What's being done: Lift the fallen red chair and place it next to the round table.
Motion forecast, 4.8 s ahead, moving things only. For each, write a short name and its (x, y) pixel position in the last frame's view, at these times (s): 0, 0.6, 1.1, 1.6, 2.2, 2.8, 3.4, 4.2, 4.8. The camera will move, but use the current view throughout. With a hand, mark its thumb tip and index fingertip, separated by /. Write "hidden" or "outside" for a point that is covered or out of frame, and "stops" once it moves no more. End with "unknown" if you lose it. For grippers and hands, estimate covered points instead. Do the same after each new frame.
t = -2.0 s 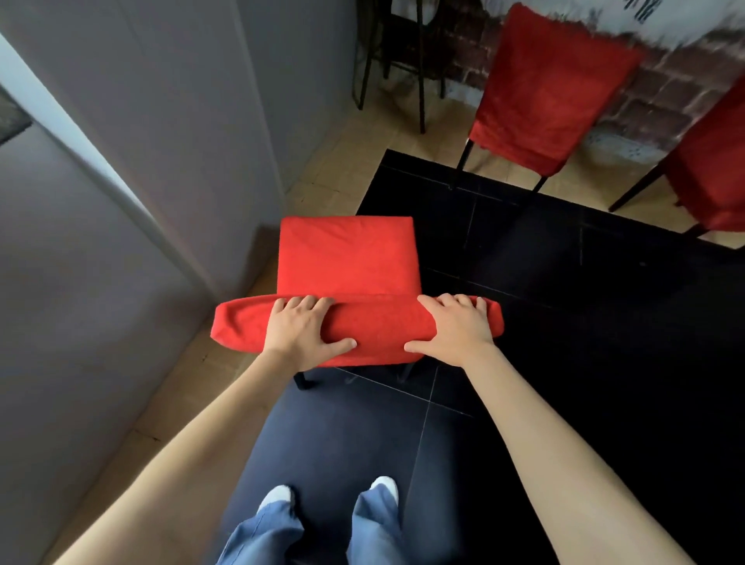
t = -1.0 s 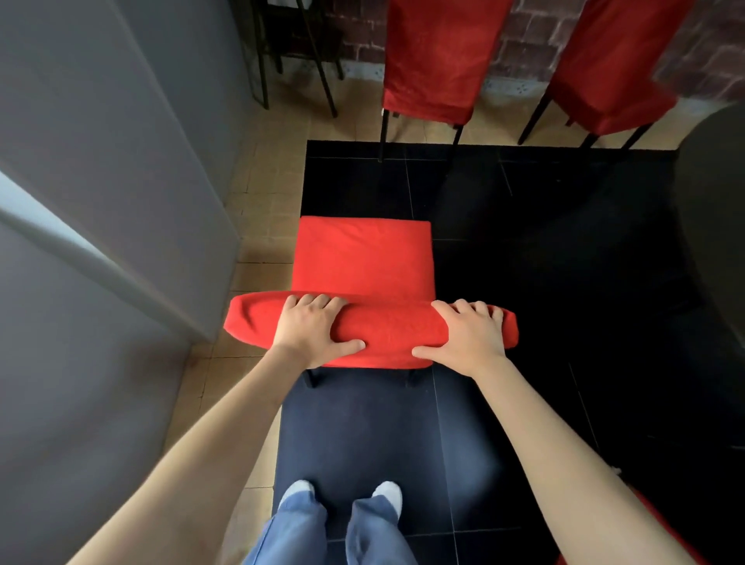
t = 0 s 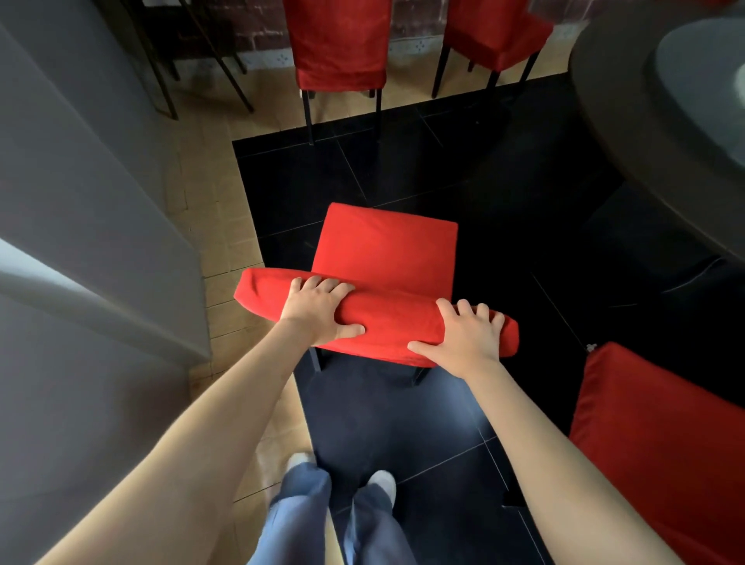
red fabric-covered chair: (380, 289) (398, 312) (406, 321) (419, 313) (431, 300) (437, 322) (442, 336) (459, 327) (484, 314)
left hand: (365, 327)/(353, 283) (336, 357)/(344, 308) (326, 364)/(342, 315) (364, 339)/(372, 295) (403, 310)/(406, 274) (372, 324)/(390, 288) (353, 327)/(384, 291) (391, 310)/(416, 278) (442, 281)/(461, 254)
right hand: (409, 341)/(440, 303) (375, 385)/(425, 355) (364, 400)/(420, 369) (400, 375)/(450, 343) (437, 346)/(482, 320) (394, 367)/(455, 357) (369, 374)/(435, 371) (407, 357)/(472, 352) (458, 324)/(519, 321)

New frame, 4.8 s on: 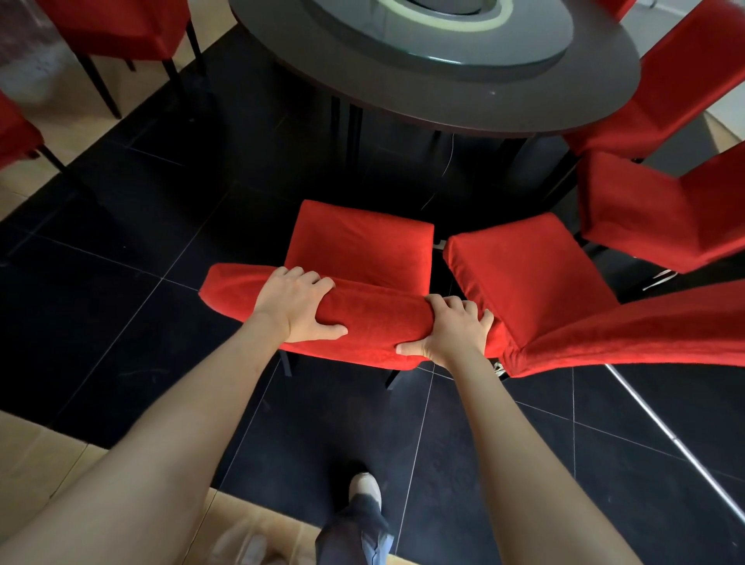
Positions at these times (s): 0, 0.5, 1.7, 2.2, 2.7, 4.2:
red fabric-covered chair: (360, 289) (363, 270) (367, 264) stops
red fabric-covered chair: (15, 134) (15, 134) (15, 134) (15, 134) (15, 134) outside
left hand: (348, 327)/(330, 280) (356, 279)/(337, 243) (240, 225)/(200, 174) outside outside outside
right hand: (391, 347)/(425, 296) (394, 300)/(426, 256) (296, 239)/(307, 186) (50, 167)/(53, 100) outside outside

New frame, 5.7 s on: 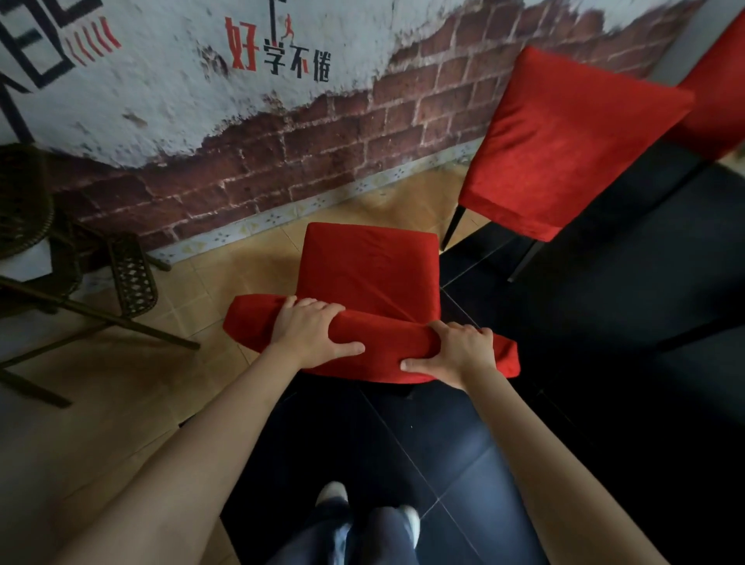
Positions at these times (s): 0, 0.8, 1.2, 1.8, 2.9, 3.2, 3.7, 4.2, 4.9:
red fabric-covered chair: (369, 312) (370, 343) (372, 361) (369, 378) (342, 430) (334, 439) (349, 440) (389, 450) (477, 469)
left hand: (365, 346)/(342, 306) (331, 391)/(325, 345) (303, 405)/(315, 353) (272, 417)/(302, 363) (179, 416)/(254, 380) (163, 410)/(243, 381) (182, 409)/(258, 380) (250, 422)/(314, 392) (404, 469)/(443, 427)
right hand: (398, 361)/(424, 328) (360, 421)/(408, 388) (318, 443)/(381, 430) (277, 467)/(348, 464) (151, 464)/(222, 509) (131, 455)/(194, 511) (161, 457)/(220, 517) (236, 475)/(292, 532) (395, 523)/outside

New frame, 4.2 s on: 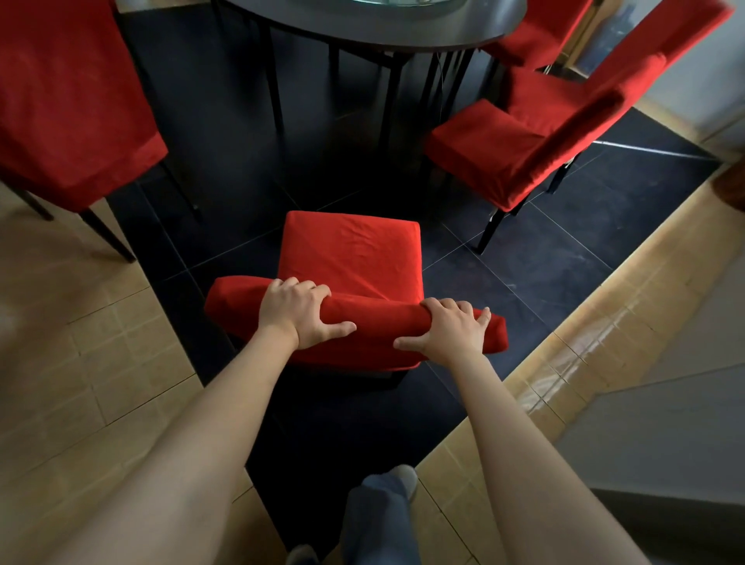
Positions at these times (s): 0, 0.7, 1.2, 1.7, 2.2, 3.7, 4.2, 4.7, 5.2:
red fabric-covered chair: (354, 296) (363, 250) (366, 228) (366, 207) (366, 192) (363, 178) stops
left hand: (355, 321)/(325, 294) (386, 221)/(355, 209) (397, 180)/(366, 174) (396, 143)/(367, 142) (389, 115)/(362, 119) (294, 83)/(258, 54) (138, 45)/(86, 13) (20, 26)/outside outside
right hand: (391, 338)/(422, 301) (413, 238)/(436, 214) (421, 198)/(440, 179) (418, 163)/(435, 147) (409, 137)/(428, 125) (342, 89)/(342, 61) (198, 52)/(190, 14) (90, 20)/outside outside

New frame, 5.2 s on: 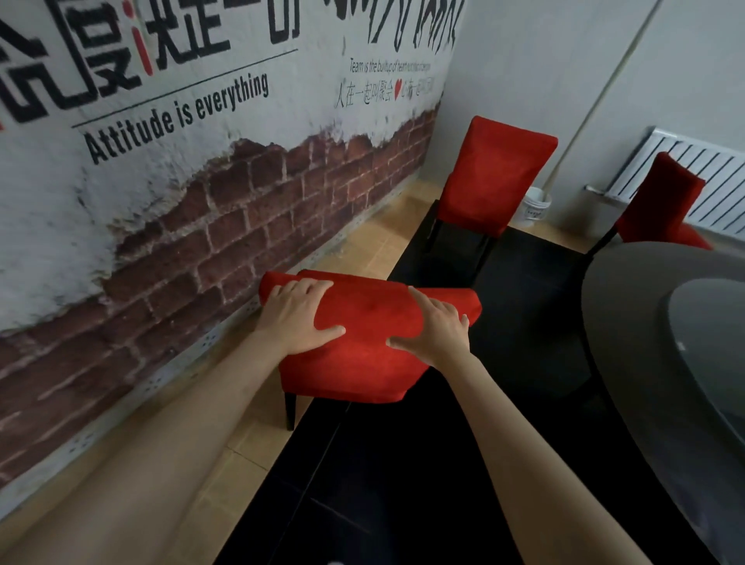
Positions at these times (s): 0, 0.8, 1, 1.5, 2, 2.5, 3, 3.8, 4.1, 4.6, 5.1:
red fabric-covered chair: (361, 332) (361, 317) (361, 322) (354, 343) (349, 351) (334, 357) (323, 364) (285, 372) (284, 373) (318, 366) (359, 360)
left hand: (345, 327)/(328, 278) (371, 312)/(348, 268) (367, 314)/(347, 273) (336, 333)/(333, 291) (319, 341)/(324, 299) (293, 342)/(316, 305) (279, 346)/(306, 309) (231, 346)/(277, 317) (233, 346)/(279, 320) (277, 340)/(318, 317) (330, 335)/(363, 313)
right hand: (386, 338)/(412, 283) (389, 331)/(403, 282) (384, 335)/(405, 289) (349, 362)/(393, 321) (331, 376)/(382, 336) (301, 375)/(367, 352) (282, 385)/(351, 365) (227, 385)/(294, 387) (234, 387)/(296, 392) (280, 382)/(340, 390) (333, 376)/(389, 384)

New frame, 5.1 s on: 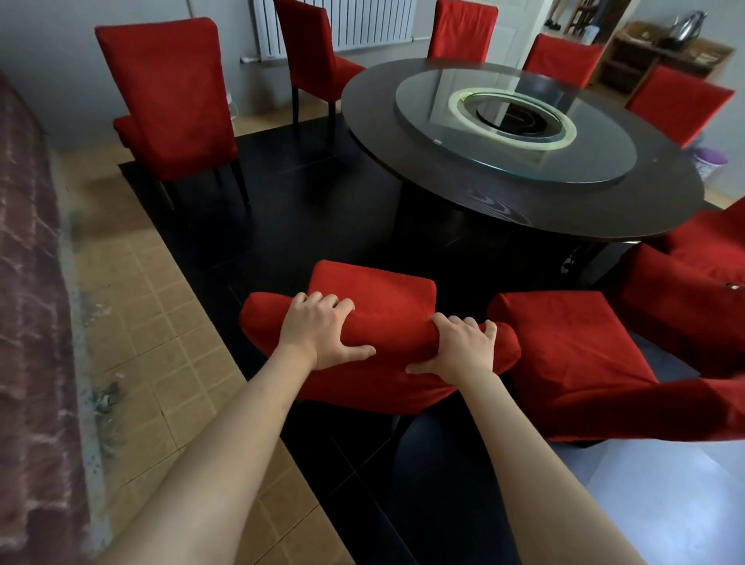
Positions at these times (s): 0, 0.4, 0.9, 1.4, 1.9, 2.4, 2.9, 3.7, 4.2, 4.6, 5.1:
red fabric-covered chair: (376, 338) (374, 346) (355, 364) (355, 336) (368, 303) (387, 272) (396, 263) (423, 334) (423, 334) (423, 334) hidden
left hand: (375, 345)/(346, 305) (369, 352)/(346, 310) (344, 372)/(335, 324) (344, 338)/(337, 298) (359, 301)/(351, 268) (380, 267)/(369, 241) (387, 257)/(373, 233) (273, 193)/(251, 158) (186, 121)/(163, 93) (189, 96)/(170, 76) (189, 66)/(173, 51)
right hand: (401, 365)/(428, 322) (398, 374)/(432, 338) (374, 399)/(421, 366) (373, 368)/(417, 338) (383, 330)/(426, 305) (401, 296)/(440, 273) (406, 286)/(443, 262) (319, 210)/(342, 163) (238, 143)/(256, 103) (235, 112)/(246, 79) (226, 77)/(234, 55)

